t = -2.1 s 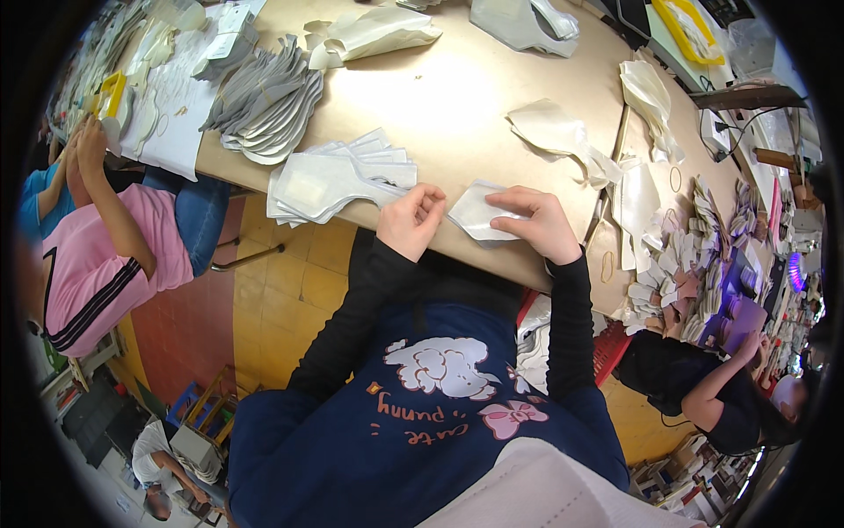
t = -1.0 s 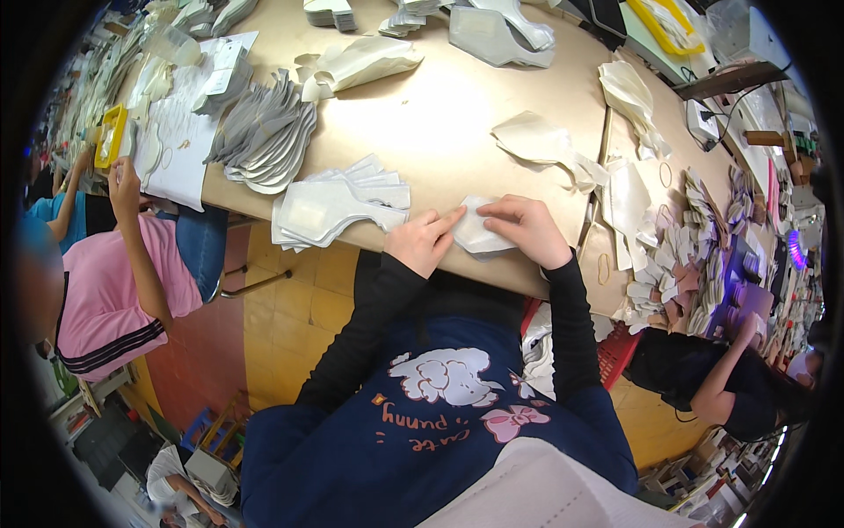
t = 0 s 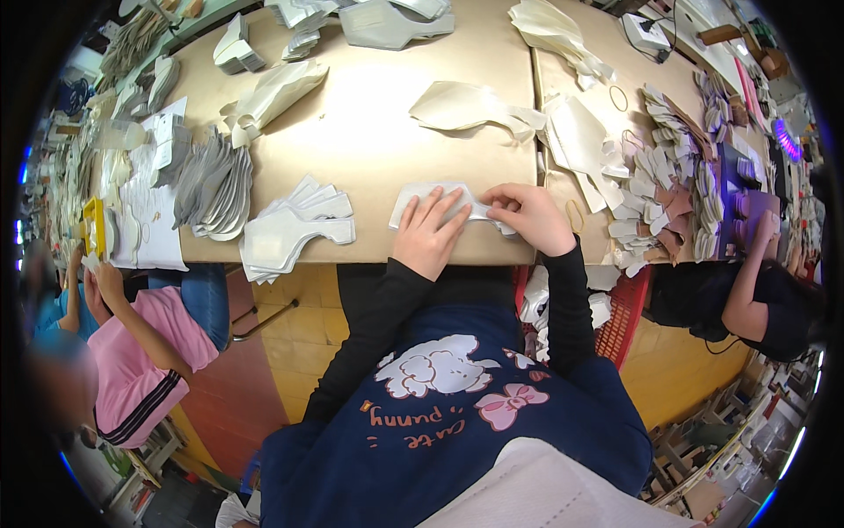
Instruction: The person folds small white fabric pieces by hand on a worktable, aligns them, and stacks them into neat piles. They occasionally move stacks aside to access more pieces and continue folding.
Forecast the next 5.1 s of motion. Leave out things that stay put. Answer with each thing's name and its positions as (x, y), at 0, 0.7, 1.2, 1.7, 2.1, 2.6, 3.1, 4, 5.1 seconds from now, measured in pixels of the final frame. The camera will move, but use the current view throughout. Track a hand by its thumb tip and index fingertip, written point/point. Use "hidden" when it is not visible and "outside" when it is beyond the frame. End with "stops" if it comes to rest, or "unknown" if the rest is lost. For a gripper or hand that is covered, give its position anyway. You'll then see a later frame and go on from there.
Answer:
single white fabric piece: (446, 206) (452, 207) (449, 209) (446, 205) (450, 211) (444, 214) (278, 237) hidden hidden
stack of white fabric pieces: (293, 228) (293, 228) (293, 228) (293, 228) (293, 228) (293, 228) (280, 241) (380, 178) (381, 166)
left hand: (453, 227)/(466, 205) (460, 229)/(495, 210) (461, 228)/(494, 209) (451, 230)/(444, 188) (454, 237)/(438, 185) (430, 232)/(418, 196) (276, 261)/(243, 267) (379, 206)/(336, 153) (296, 182)/(297, 151)
right hand: (495, 213)/(488, 199) (522, 219)/(521, 203) (503, 257)/(520, 217) (476, 249)/(495, 199) (438, 250)/(447, 192) (453, 220)/(455, 177) (292, 225)/(274, 201) (404, 202)/(388, 151) (407, 182)/(400, 152)

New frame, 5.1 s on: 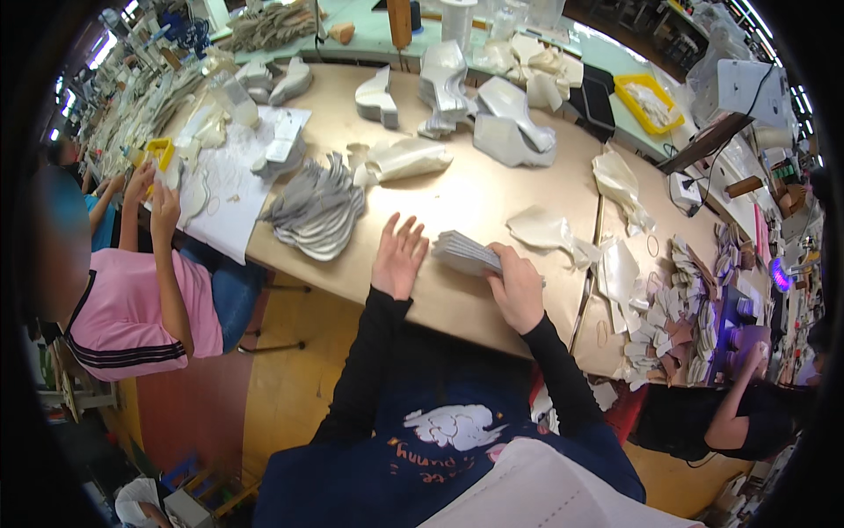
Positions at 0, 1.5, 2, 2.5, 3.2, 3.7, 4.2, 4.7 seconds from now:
stack of white fabric pieces: (468, 255) (439, 222) (437, 224) (436, 224) (434, 232) (416, 264) stops
thick uneven stack of white fabric pieces: (513, 125) (515, 113) (512, 121) (512, 122) (508, 119) (535, 253) (521, 280) (527, 291)
left hand: (397, 239)/(400, 213) (421, 225)/(428, 210) (414, 221)/(426, 210) (416, 224)/(426, 212) (412, 222)/(429, 213) (401, 256)/(403, 244) (412, 254)/(387, 250) (510, 321)/(496, 290)
right hand: (489, 274)/(493, 249) (509, 119)/(530, 102) (503, 115)/(514, 117) (501, 117)/(508, 115) (501, 116)/(503, 114) (548, 271)/(539, 238) (531, 298)/(541, 268) (538, 313)/(547, 286)

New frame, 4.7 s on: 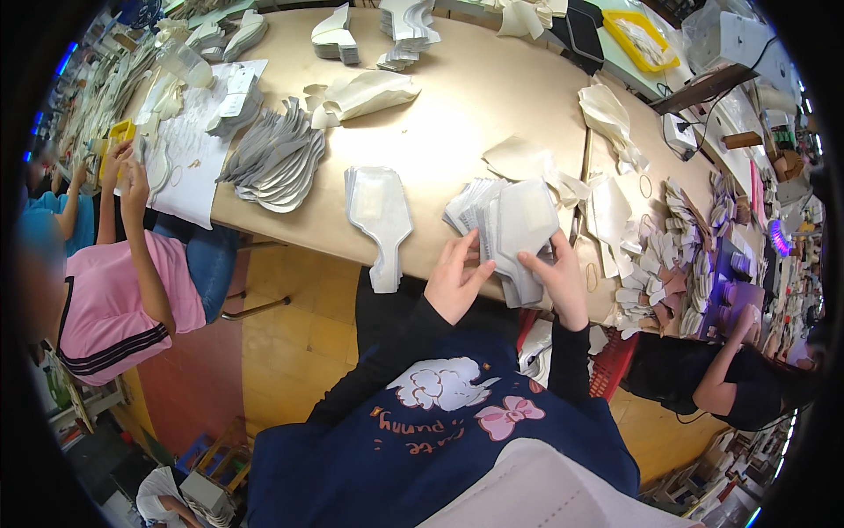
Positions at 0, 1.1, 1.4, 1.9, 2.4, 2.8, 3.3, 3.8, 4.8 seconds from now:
stack of white fabric pieces: (380, 215) (380, 215) (380, 215) (380, 215) (380, 215) (380, 215) (381, 216) (387, 214) (416, 270)
small stack of white fabric pieces: hidden (457, 268) (443, 294) (430, 292) (435, 290) (433, 287) (495, 261) (488, 272) (445, 267)
left hand: (491, 264)/(475, 230) (438, 275)/(444, 249) (407, 285)/(425, 263) (396, 277)/(412, 244) (389, 269)/(417, 254) (385, 270)/(412, 255) (378, 210)/(345, 191) (397, 210)/(342, 192) (395, 279)/(418, 234)
right hand: (521, 255)/(531, 226) (459, 310)/(484, 261) (452, 313)/(454, 287) (415, 337)/(425, 300) (451, 304)/(446, 277) (527, 227)/(547, 190) (506, 274)/(508, 242) (504, 278)/(501, 243) (462, 248)/(436, 231)

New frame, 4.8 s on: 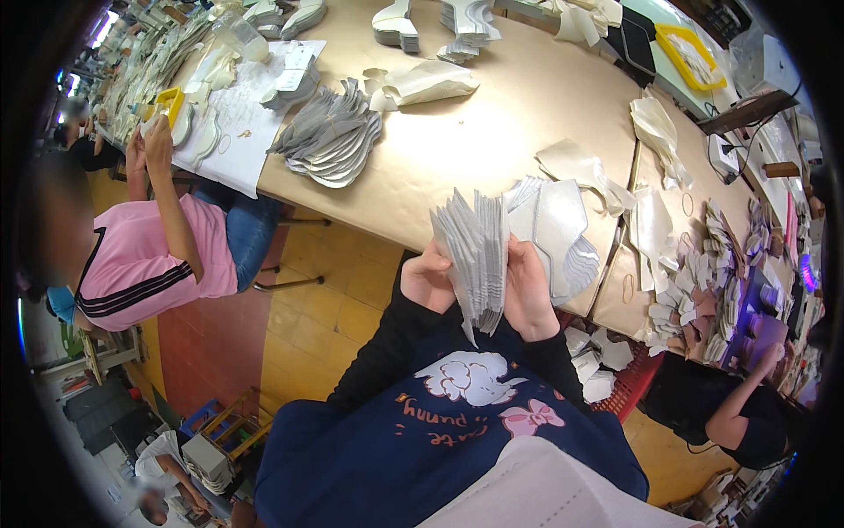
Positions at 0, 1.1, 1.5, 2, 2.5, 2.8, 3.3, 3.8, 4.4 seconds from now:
stack of white fabric pieces: (462, 257) (434, 180) (434, 188) (433, 191) (430, 190) (429, 191) (426, 192) (433, 189) (433, 189)
thick uneven stack of white fabric pieces: (554, 234) (554, 234) (554, 234) (554, 234) (554, 234) (554, 234) (554, 234) (547, 230) (534, 228)
left hand: (440, 264)/(466, 224) (444, 207)/(428, 139) (445, 207)/(427, 151) (439, 169)/(398, 119) (442, 163)/(428, 144) (404, 156)/(383, 125) (411, 164)/(398, 130) (390, 187)/(372, 156) (503, 223)/(501, 218)
right hand: (508, 242)/(484, 223) (472, 183)/(488, 148) (455, 178)/(473, 149) (456, 151)/(478, 123) (452, 146)/(452, 134) (452, 146)/(453, 140) (450, 147)/(454, 137) (584, 234)/(599, 222) (550, 239)/(574, 217)

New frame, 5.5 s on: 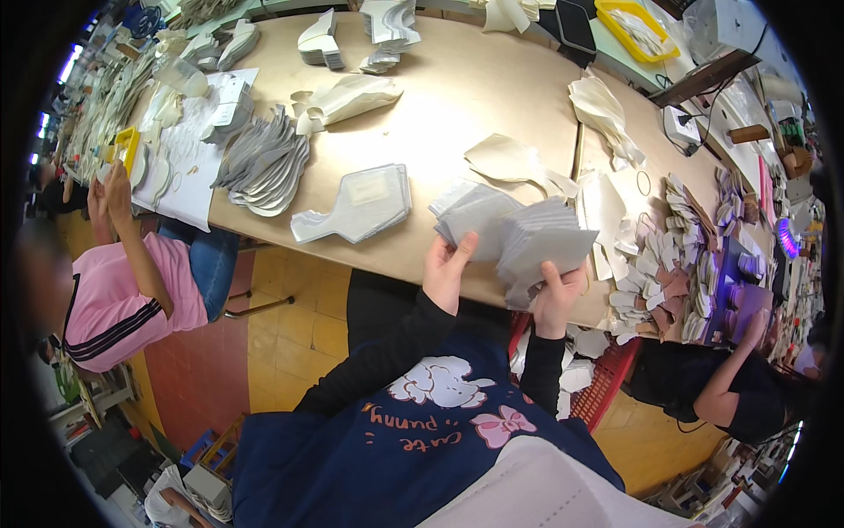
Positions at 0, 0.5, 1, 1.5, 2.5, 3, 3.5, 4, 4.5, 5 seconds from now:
thick uneven stack of white fabric pieces: (517, 238) (498, 226) (489, 240) (483, 255) (507, 250) (495, 249) (488, 275) (482, 265) (376, 196) (378, 202)
left hand: (477, 239)/(469, 219) (455, 225)/(445, 207) (455, 230)/(444, 209) (447, 229)/(465, 215) (541, 282)/(553, 235) (511, 277)/(535, 218) (499, 282)/(512, 257) (476, 284)/(484, 240) (369, 221)/(346, 160) (370, 231)/(367, 191)
right hand: (544, 260)/(565, 235) (523, 227)/(524, 202) (524, 249)/(516, 223) (534, 257)/(507, 247) (599, 254)/(593, 217) (559, 276)/(561, 224) (555, 277)/(549, 259) (497, 287)/(524, 234) (379, 198)/(408, 158) (385, 212)/(402, 162)

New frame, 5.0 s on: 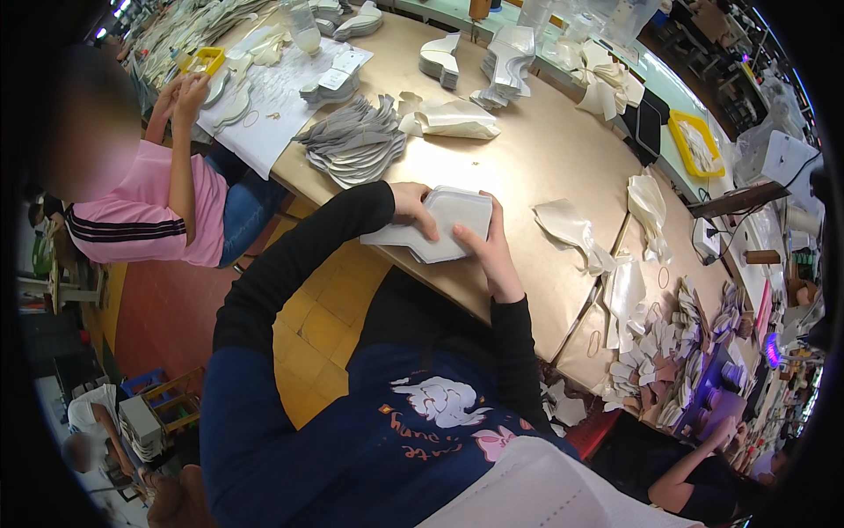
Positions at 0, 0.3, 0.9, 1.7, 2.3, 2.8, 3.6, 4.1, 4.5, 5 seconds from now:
stack of white fabric pieces: (442, 227) (451, 244) (454, 268) (423, 210) (462, 249) (506, 264) (481, 177) (496, 202) (499, 260) (491, 324)
thick uneven stack of white fabric pieces: (446, 219) (451, 244) (454, 268) (423, 210) (462, 249) (506, 264) (481, 177) (496, 202) (499, 260) (492, 324)
rubber band: (593, 343) (593, 343) (593, 343) hidden hidden hidden hidden (621, 230) hidden hidden
left hand: (434, 241)/(435, 206) (434, 281)/(435, 206) (446, 295)/(454, 226) (409, 232)/(423, 204) (429, 249)/(479, 237) (481, 285)/(503, 281) (465, 174)/(479, 173) (448, 195)/(496, 189) (473, 240)/(511, 255) (470, 335)/(493, 318)
right hand: (456, 229)/(481, 193) (460, 271)/(504, 206) (505, 248)/(513, 217) (586, 344)/(588, 346) (530, 246)/(531, 225) (556, 317)/(607, 236) (556, 289)/(547, 289) (611, 234)/(637, 218) (539, 309)/(549, 209) (532, 338)/(509, 279)

